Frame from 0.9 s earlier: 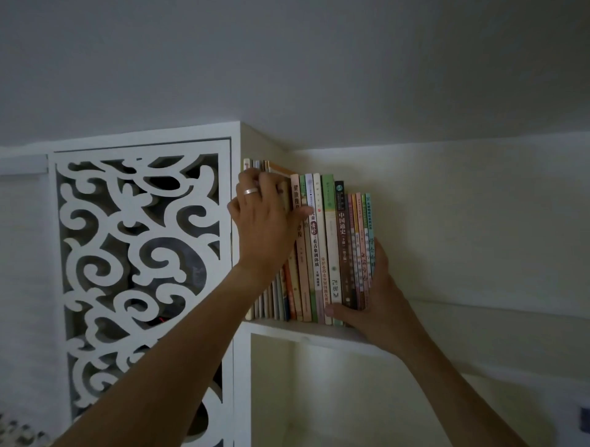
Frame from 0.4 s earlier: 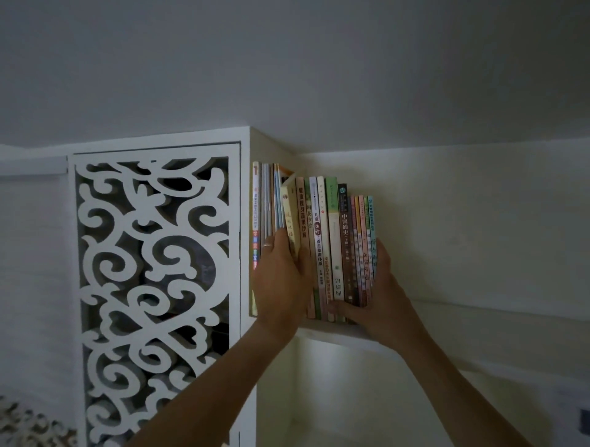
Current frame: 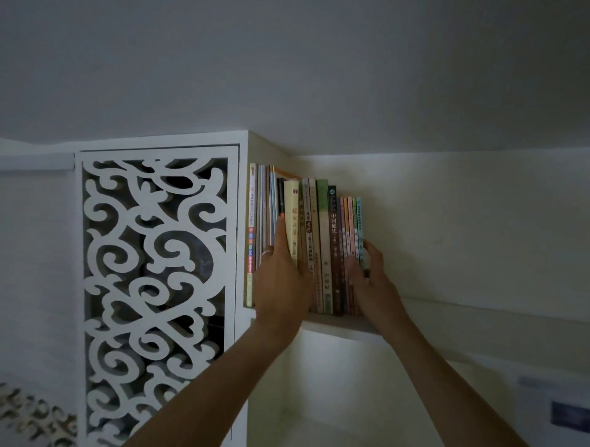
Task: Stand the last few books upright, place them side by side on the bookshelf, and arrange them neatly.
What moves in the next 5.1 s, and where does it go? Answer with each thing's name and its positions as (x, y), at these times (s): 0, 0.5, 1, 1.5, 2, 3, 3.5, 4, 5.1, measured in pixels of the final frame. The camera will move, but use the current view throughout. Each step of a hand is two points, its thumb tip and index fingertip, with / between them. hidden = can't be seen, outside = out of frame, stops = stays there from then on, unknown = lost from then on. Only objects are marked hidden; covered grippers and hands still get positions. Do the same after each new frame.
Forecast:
pale yellow book: (293, 238) (292, 245) (325, 235) (354, 243) (350, 239) (340, 242) stops
bunch of thin colorful books: (352, 251) (352, 251) (379, 246) (407, 250) (422, 246) (354, 251) (354, 251) (353, 249) (359, 249)
left hand: (305, 250)/(282, 210) (297, 265)/(273, 209) (313, 256)/(298, 199) (356, 251)/(344, 227) (346, 247)/(330, 218) (332, 253)/(325, 222) (331, 251)/(319, 218) (321, 263)/(292, 223) (301, 273)/(286, 237)
right hand: (349, 258)/(363, 237) (341, 271)/(370, 248) (366, 277)/(397, 247) (386, 279)/(416, 254) (400, 276)/(442, 248) (327, 311)/(357, 238) (329, 314)/(359, 239) (321, 309)/(361, 240) (321, 310)/(353, 242)

